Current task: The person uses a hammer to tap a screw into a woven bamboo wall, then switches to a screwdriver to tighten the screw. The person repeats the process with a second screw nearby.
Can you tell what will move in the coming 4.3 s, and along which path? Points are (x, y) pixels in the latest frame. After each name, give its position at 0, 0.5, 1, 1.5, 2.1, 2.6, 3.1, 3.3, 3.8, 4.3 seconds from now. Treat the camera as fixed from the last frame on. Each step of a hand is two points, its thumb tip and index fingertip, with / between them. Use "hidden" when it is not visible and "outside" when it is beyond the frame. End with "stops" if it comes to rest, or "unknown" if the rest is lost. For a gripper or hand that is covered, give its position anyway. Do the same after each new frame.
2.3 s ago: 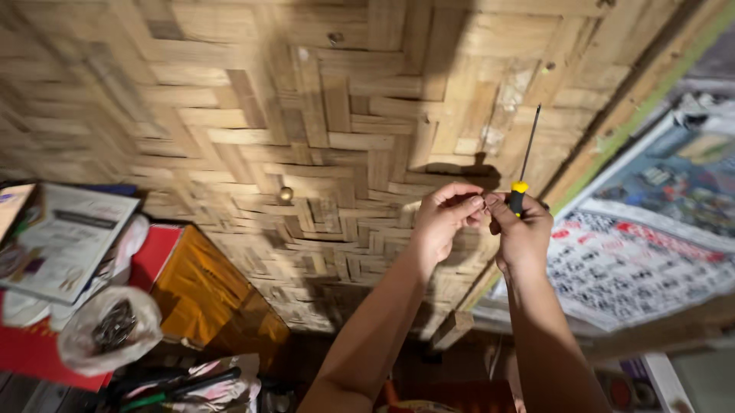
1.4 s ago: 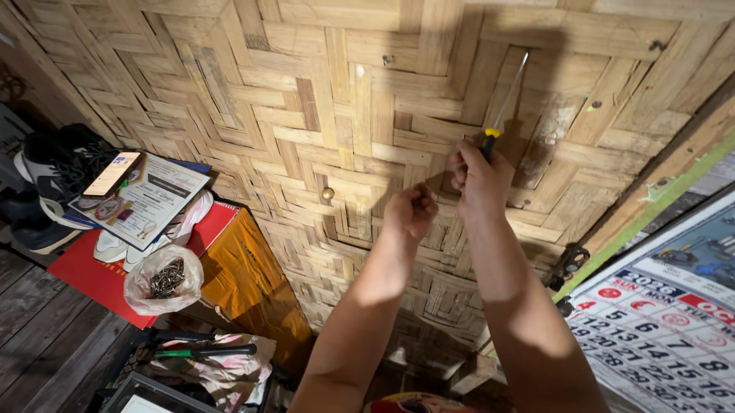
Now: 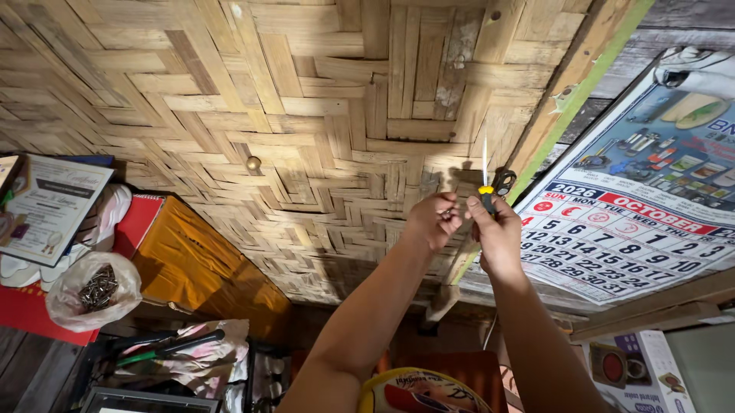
yellow and black screwdriver: (486, 187) (503, 181) (508, 171) (516, 155) (511, 162) (513, 153) (509, 163) (508, 165) (511, 152) (518, 161)
small metal screw: (450, 212) (445, 145) (449, 137) (452, 137) (452, 136) (451, 134) (449, 134) (450, 134) hidden hidden
left hand: (448, 201)/(451, 197) (441, 156)/(444, 151) (451, 141)/(447, 129) (452, 139)/(450, 131) (453, 135)/(444, 130) (452, 135)/(437, 127) (451, 136)/(435, 129) (452, 134)/(435, 128) (449, 135)/(443, 127) (436, 142)/(433, 136)
right hand: (475, 202)/(471, 204) (505, 192)/(514, 185) (517, 176)/(519, 183) (522, 166)/(535, 157) (517, 171)/(524, 165) (520, 163)/(530, 156) (518, 173)/(519, 168) (519, 169)/(515, 171) (512, 160)/(522, 154) (525, 169)/(535, 163)

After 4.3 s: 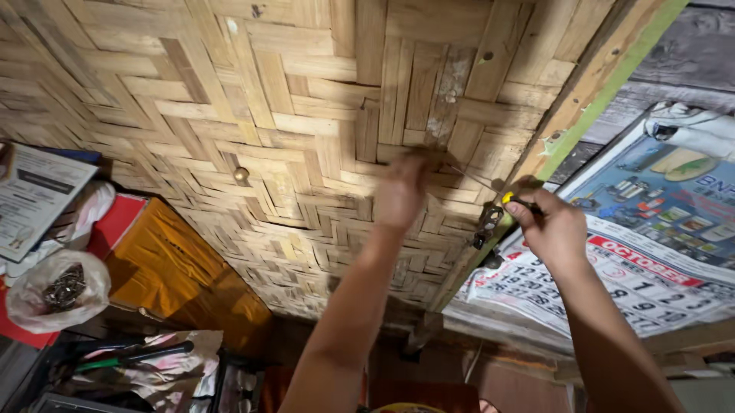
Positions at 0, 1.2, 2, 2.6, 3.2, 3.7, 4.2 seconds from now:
yellow and black screwdriver: (504, 197) (479, 207) (444, 225) (442, 226) (435, 214) (448, 219) (443, 224)
left hand: (423, 170)/(420, 164) (430, 170)/(438, 159) (369, 174)/(367, 172) (385, 163)/(385, 163) (373, 159)/(369, 156) (390, 173)/(388, 172) (381, 183)/(381, 181)
right hand: (510, 206)/(521, 201) (486, 215)/(491, 222) (449, 233)/(455, 233) (448, 233)/(451, 232) (438, 226)/(443, 223) (452, 226)/(455, 222) (439, 231)/(438, 236)

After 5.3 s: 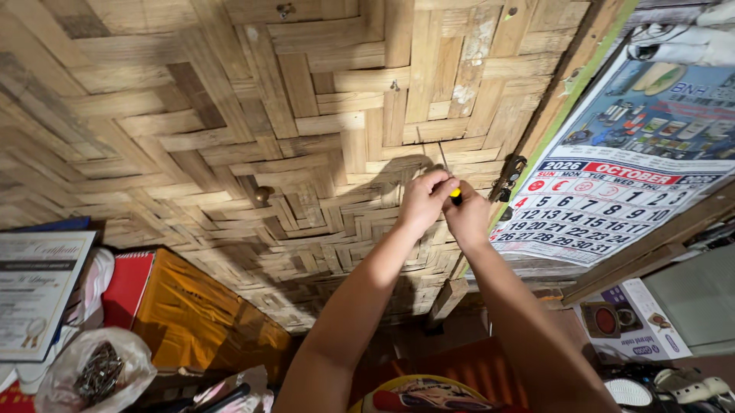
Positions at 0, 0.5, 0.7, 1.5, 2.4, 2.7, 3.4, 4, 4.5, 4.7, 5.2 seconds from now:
yellow and black screwdriver: (454, 189) (424, 184) (392, 172) (381, 150) (322, 243) (269, 302) (193, 376) (164, 368) (357, 229) (407, 218) (461, 194)
left hand: (456, 182)/(452, 182) (421, 175)/(421, 178) (391, 161)/(392, 162) (384, 153)/(380, 158) (322, 237)/(320, 239) (268, 293)/(266, 292) (193, 372)/(190, 374) (150, 360)/(159, 358) (351, 236)/(357, 224) (393, 226)/(398, 213) (436, 203)/(438, 188)
right hand: (445, 195)/(451, 185) (437, 201)/(440, 195) (448, 194)/(447, 191) (432, 150)/(428, 144) (342, 226)/(339, 224) (296, 281)/(294, 279) (204, 350)/(200, 349) (175, 357)/(157, 357) (352, 243)/(350, 236) (401, 235)/(396, 224) (449, 206)/(449, 200)

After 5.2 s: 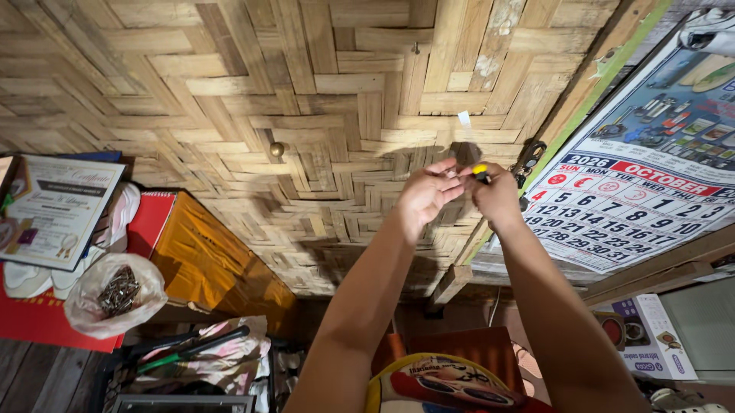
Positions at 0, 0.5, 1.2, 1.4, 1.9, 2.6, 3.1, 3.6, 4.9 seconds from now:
yellow and black screwdriver: (479, 169) (466, 148) (466, 174) (463, 173) (463, 159) (450, 162) (475, 163) (469, 169) (460, 157)
small metal screw: hidden (452, 158) (447, 131) (449, 132) (450, 122) (449, 121) (452, 126) (451, 130) (449, 117)
left hand: (452, 175)/(457, 161) (446, 159)/(453, 163) (442, 144)/(444, 149) (453, 142)/(454, 148) (456, 135)/(459, 140) (454, 133)/(454, 139) (456, 141)/(458, 144) (452, 143)/(456, 144) (456, 124)/(460, 130)
right hand: (465, 180)/(466, 174) (460, 163)/(461, 153) (467, 186)/(470, 169) (465, 182)/(465, 170) (464, 164)/(463, 176) (453, 166)/(455, 167) (474, 171)/(479, 156) (469, 177)/(462, 176) (459, 164)/(465, 161)

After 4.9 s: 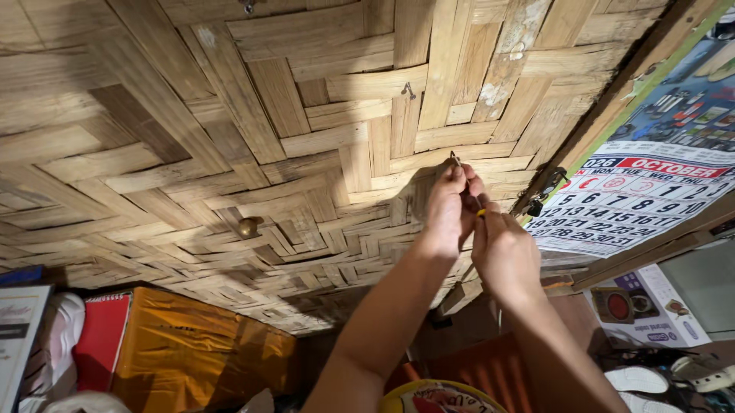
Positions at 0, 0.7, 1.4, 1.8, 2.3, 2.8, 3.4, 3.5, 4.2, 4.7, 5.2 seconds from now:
yellow and black screwdriver: (480, 210) (468, 211) (481, 219) (493, 219) (496, 227) (527, 248) (512, 248) (511, 247) (511, 251) (505, 246) (500, 245)
small metal screw: (452, 157) (452, 155) (452, 165) (455, 173) (453, 172) (454, 167) (455, 165) (455, 164) hidden hidden hidden
left hand: (462, 164)/(469, 172) (457, 165)/(464, 174) (453, 169)/(462, 181) (441, 181)/(452, 185) (442, 178)/(448, 179) (457, 179)/(461, 181) (454, 166)/(457, 167) (454, 166)/(459, 168) (453, 163)/(459, 167) (451, 159)/(457, 163) (452, 157)/(458, 162)
right hand: (481, 220)/(486, 212) (469, 219)/(456, 222) (490, 221)/(477, 231) (497, 229)/(484, 225) (504, 240)/(496, 225) (528, 265)/(526, 241) (512, 265)/(515, 236) (512, 266)/(514, 237) (515, 266)/(517, 239) (513, 267)/(517, 234) (511, 267)/(514, 232)

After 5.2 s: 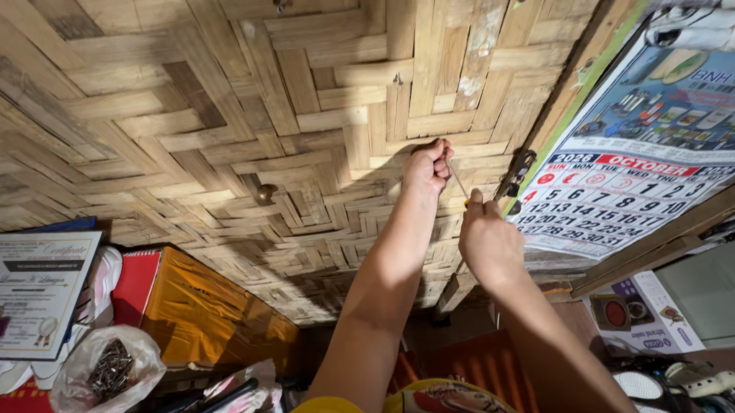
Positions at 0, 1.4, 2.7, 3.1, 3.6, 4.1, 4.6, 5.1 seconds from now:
yellow and black screwdriver: (469, 201) (478, 202) (485, 204) (488, 198) (482, 203) (472, 202) (467, 199) (484, 200)
right hand: (476, 217)/(480, 191) (478, 211)/(487, 195) (486, 212)/(493, 208) (489, 210)/(500, 203) (483, 210)/(491, 211) (471, 208)/(477, 216) (472, 205)/(462, 215) (483, 211)/(492, 205)

